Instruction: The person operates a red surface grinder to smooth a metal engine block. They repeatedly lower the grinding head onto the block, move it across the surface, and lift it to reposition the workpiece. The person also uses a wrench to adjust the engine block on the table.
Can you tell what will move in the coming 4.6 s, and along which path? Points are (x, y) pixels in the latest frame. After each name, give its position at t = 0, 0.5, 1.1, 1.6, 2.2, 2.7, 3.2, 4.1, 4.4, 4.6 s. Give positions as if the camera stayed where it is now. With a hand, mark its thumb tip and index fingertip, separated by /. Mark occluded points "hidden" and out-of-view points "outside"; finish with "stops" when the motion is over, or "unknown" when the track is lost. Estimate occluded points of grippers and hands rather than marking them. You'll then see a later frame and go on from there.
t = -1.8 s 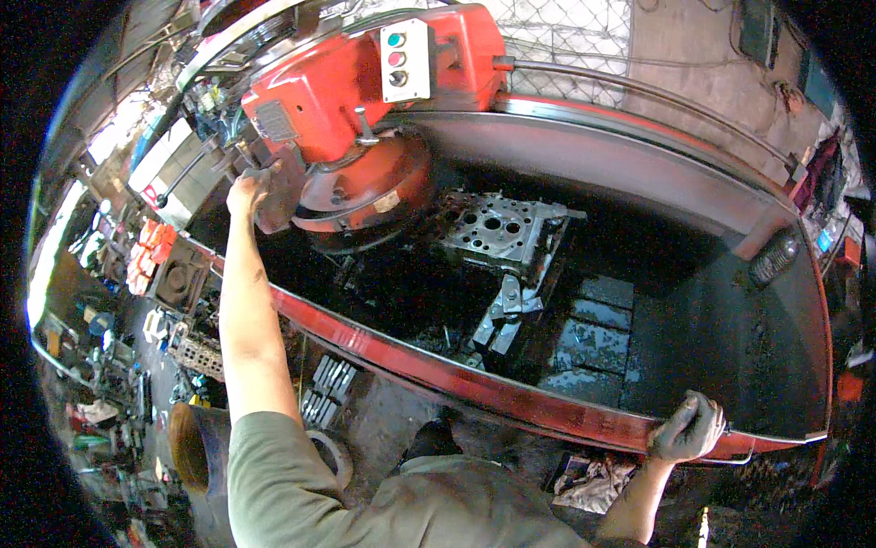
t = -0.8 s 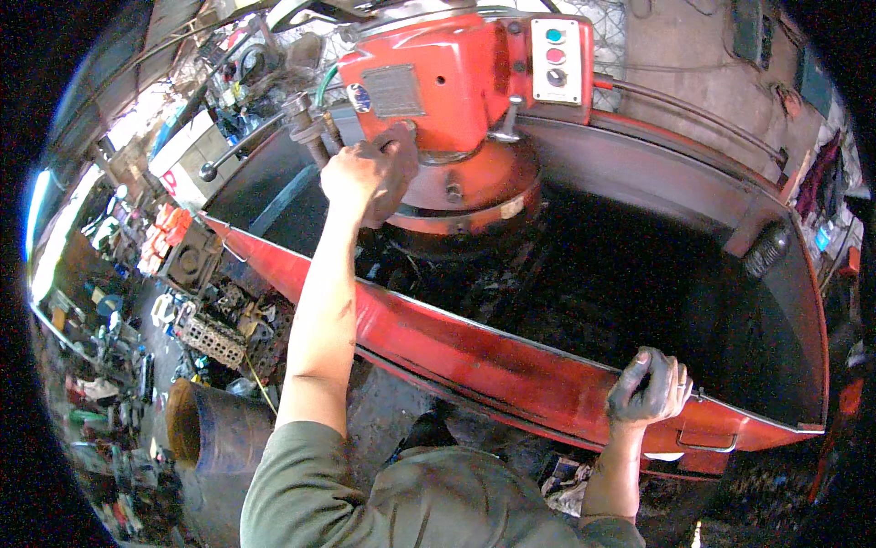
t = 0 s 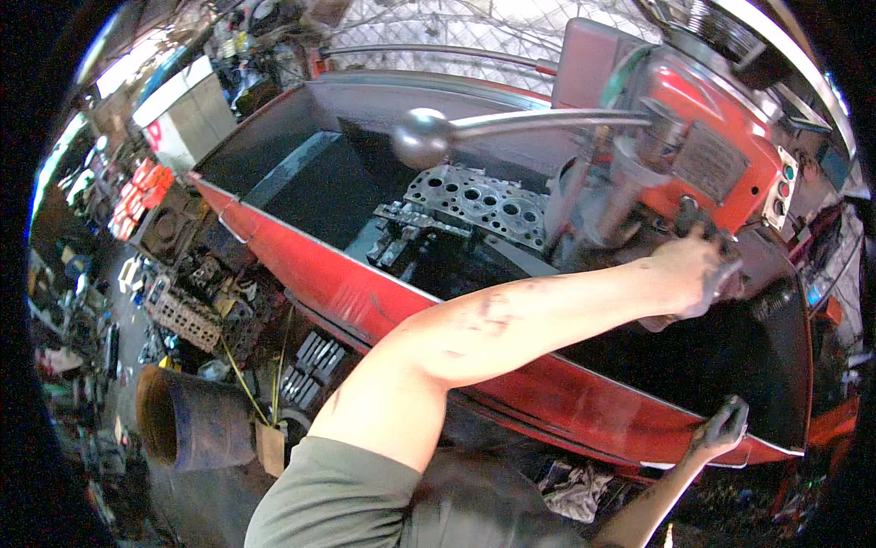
red grinder head: (677, 171) (719, 216) (741, 240) (746, 247) (729, 228) (683, 194) (611, 138) (425, 83) (397, 84) (379, 83)
dirty maroon rag: (698, 281) (772, 341) hidden hidden hidden (698, 344) (578, 277) (365, 146) (327, 134) (316, 133)
left hand: (716, 294)/(729, 261) (765, 297)/(756, 304) (793, 339)/(793, 350) (779, 312)/(776, 322) (787, 343)/(785, 354) (719, 329)/(718, 322) (618, 277)/(612, 256) (362, 165)/(370, 108) (335, 119)/(347, 115) (324, 107)/(334, 114)
right hand: (732, 401)/(737, 400) (739, 424)/(744, 419) unknown

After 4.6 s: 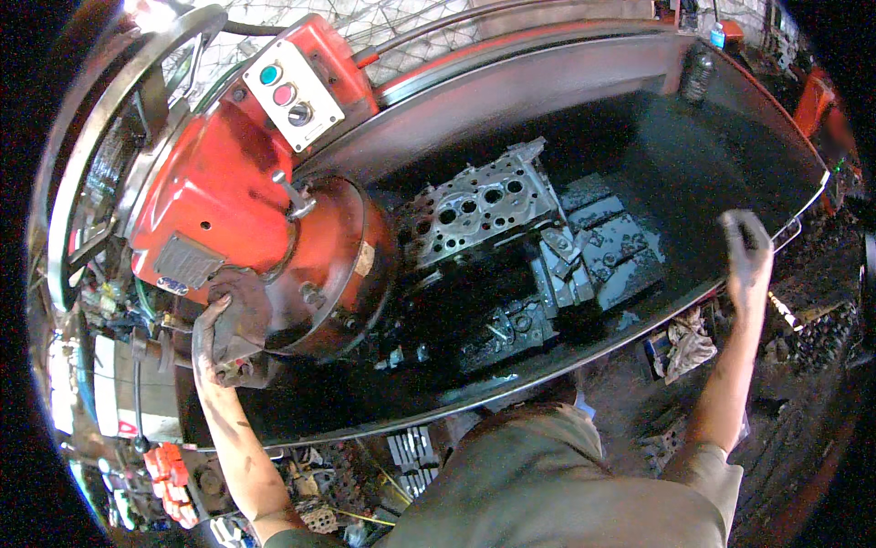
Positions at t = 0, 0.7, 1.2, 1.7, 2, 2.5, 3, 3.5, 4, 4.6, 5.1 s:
red grinder head: (246, 226) (238, 225) (215, 245) (211, 248) (209, 249) (209, 249) (209, 249) (209, 249) (209, 249) (209, 249) (216, 263)
dirty maroon rag: (244, 322) (227, 310) (225, 316) (231, 304) (110, 326) (96, 273) (96, 280) (97, 274) (90, 273) (196, 341) (218, 352)
large silver handwheel: (116, 151) (116, 151) (116, 151) (116, 151) (116, 151) (124, 184) (118, 191) (110, 199) (101, 216) (91, 228) (91, 228)
left hand: (225, 296)/(238, 288) (205, 289)/(218, 288) (207, 299)/(220, 296) (214, 296)/(224, 292) (120, 321)/(98, 322) (99, 266)/(76, 268) (97, 269)/(70, 271) (96, 265)/(73, 268) (95, 269)/(70, 267) (164, 321)/(144, 318) (196, 323)/(190, 343)
right hand: (728, 218)/(730, 216) (629, 134)/(637, 130) (239, 183)/(244, 190) (214, 207)/(221, 218) (141, 149)/(154, 126) (138, 115)/(144, 109) (138, 146)/(143, 128) (150, 165)/(160, 153) (230, 223)/(232, 199) (298, 168)/(270, 121) (758, 146)/(755, 131)

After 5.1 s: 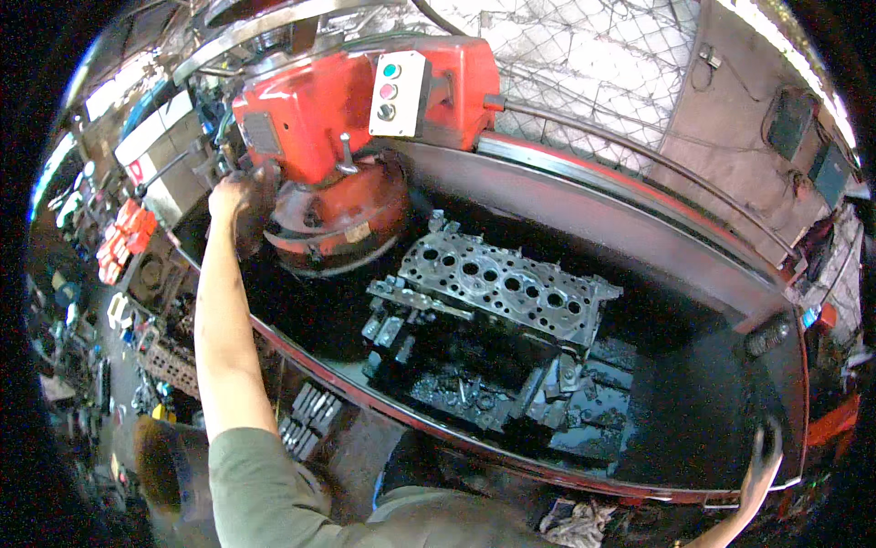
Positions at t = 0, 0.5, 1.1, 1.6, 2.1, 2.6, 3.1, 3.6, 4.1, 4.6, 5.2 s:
red grinder head: (315, 151) (317, 153) (344, 156) (385, 157) (454, 174) (565, 210) (645, 241) (697, 266) (725, 283) (738, 295) (733, 281)
dirty maroon rag: (255, 208) (253, 211) (276, 213) (313, 217) (390, 239) (506, 276) (632, 337) (682, 396) (731, 412) (744, 422) (731, 422)
left hand: (261, 175)/(242, 181) (239, 197)/(233, 184) (279, 179)/(252, 192) (301, 200)/(282, 199) (380, 212)/(356, 210) (529, 246)/(470, 248) (641, 309)/(624, 293) (725, 392)/(715, 366) (763, 395)/(764, 369) (764, 409)/(773, 384) (760, 413)/(766, 382)
right hand: (760, 431)/(770, 419) (759, 451)/(760, 449) (761, 451)/(757, 450) (763, 453)/(756, 451) (755, 454)/(751, 448) (751, 454)/(750, 448) (752, 448)/(754, 444) (723, 427)/(727, 426) (730, 431)/(724, 426) (717, 440)/(716, 428) (726, 436)/(718, 431)

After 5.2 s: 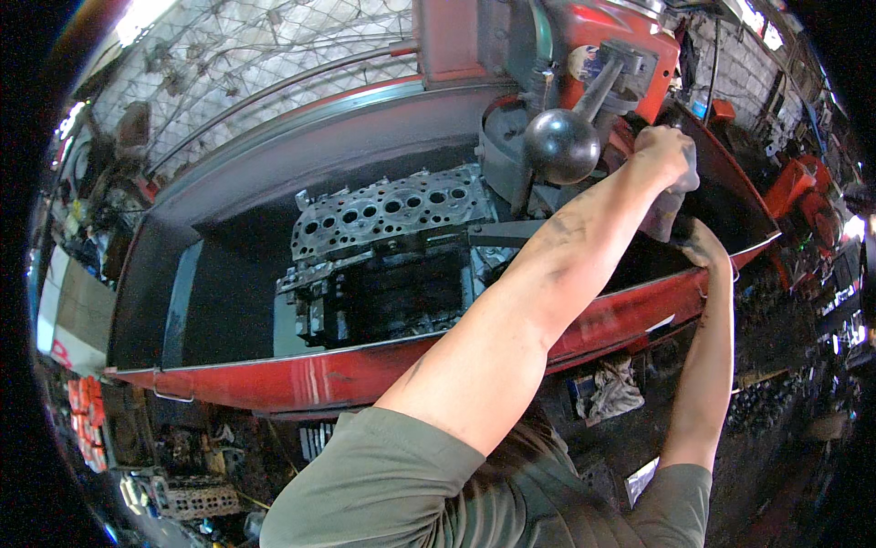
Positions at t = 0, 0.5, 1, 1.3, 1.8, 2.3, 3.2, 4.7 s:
red grinder head: (591, 96) (541, 89) (455, 89) (416, 102) (325, 124) (271, 147) (180, 201) (130, 219)
dirty maroon rag: (668, 203) (618, 208) (498, 224) (407, 185) (275, 221) (222, 241) (164, 274) (64, 248)
left hand: (689, 178)/(676, 154) (647, 177)/(634, 149) (543, 221)/(532, 167) (414, 124)/(385, 87) (279, 151)/(275, 162) (235, 191)/(235, 195) (168, 253)/(172, 248) (77, 240)/(56, 235)
right hand: (676, 225)/(665, 225) (679, 220)/(671, 220) (664, 221)/(666, 225) (656, 229)/(660, 221) (657, 223)/(659, 212) (674, 206)/(675, 200) (548, 226)/(568, 221) (137, 103)/(144, 90)

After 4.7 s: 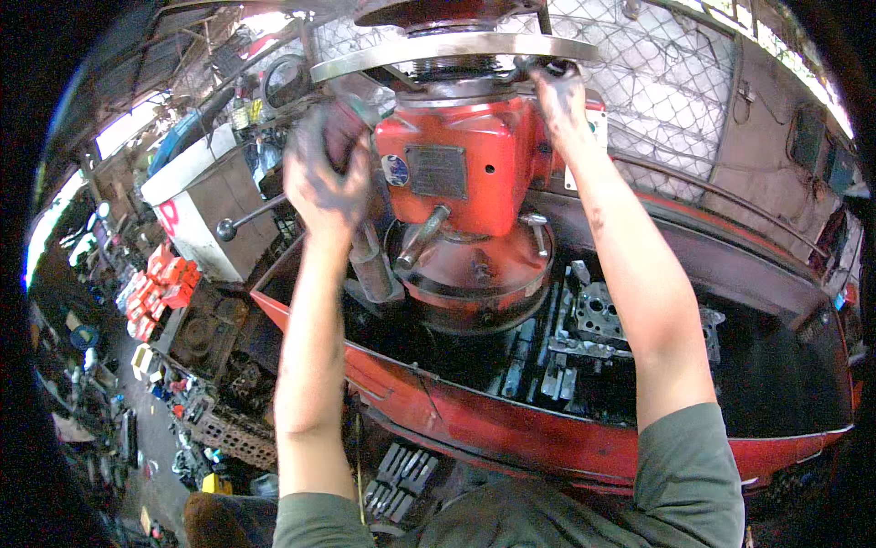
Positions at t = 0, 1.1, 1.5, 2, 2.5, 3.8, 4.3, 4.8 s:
red grinder head: (456, 185) (456, 185) (456, 185) (471, 193) (484, 197) (499, 199) (504, 204) (602, 224)
dirty maroon rag: (345, 134) (382, 60) (374, 66) (406, 248) (389, 257) (407, 256) (416, 263) (512, 275)
large silver handwheel: (452, 58) (463, 53) (465, 50) (476, 41) (476, 41) (476, 41) (476, 41) hidden
left hand: (376, 144)/(345, 107) (381, 74)/(357, 35) (377, 73)/(350, 27) (430, 218)/(437, 214) (416, 216)/(420, 216) (419, 230)/(415, 220) (401, 232)/(392, 222) (512, 270)/(495, 251)
right hand: (526, 72)/(534, 65) (554, 42)/(545, 30) (515, 142)/(525, 135) (507, 182)/(517, 157) (661, 222)/(661, 198) (824, 419)/(825, 413) (821, 413)/(820, 409) (820, 408)/(819, 404)

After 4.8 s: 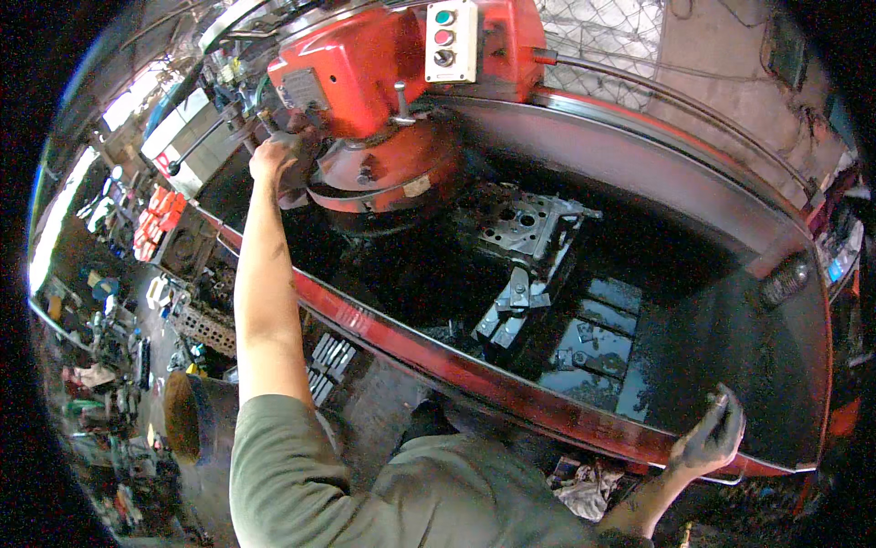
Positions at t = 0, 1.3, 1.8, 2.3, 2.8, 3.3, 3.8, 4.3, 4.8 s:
red grinder head: (359, 110) (563, 132) (664, 159) (731, 204) (757, 228) (757, 229) (712, 185) (643, 154) (522, 118)
dirty maroon rag: (297, 162) (591, 226) (696, 319) (752, 388) hidden hidden hidden (662, 322) (480, 260)
left hand: (291, 157)/(283, 147) (574, 201)/(561, 169) (711, 310)/(709, 283) (799, 308)/(789, 315) (823, 332)/(820, 351) (817, 343)/(817, 359) (763, 352)/(762, 339) (682, 313)/(693, 282) (526, 253)/(532, 210)
right hand: (725, 398)/(727, 390) (722, 389)/(730, 387) (715, 372)/(724, 367) (729, 411)/(749, 395) (706, 413)/(725, 390) (715, 413)/(729, 392) (735, 425)/(751, 406) (737, 399)/(736, 385) (706, 393)/(705, 385)

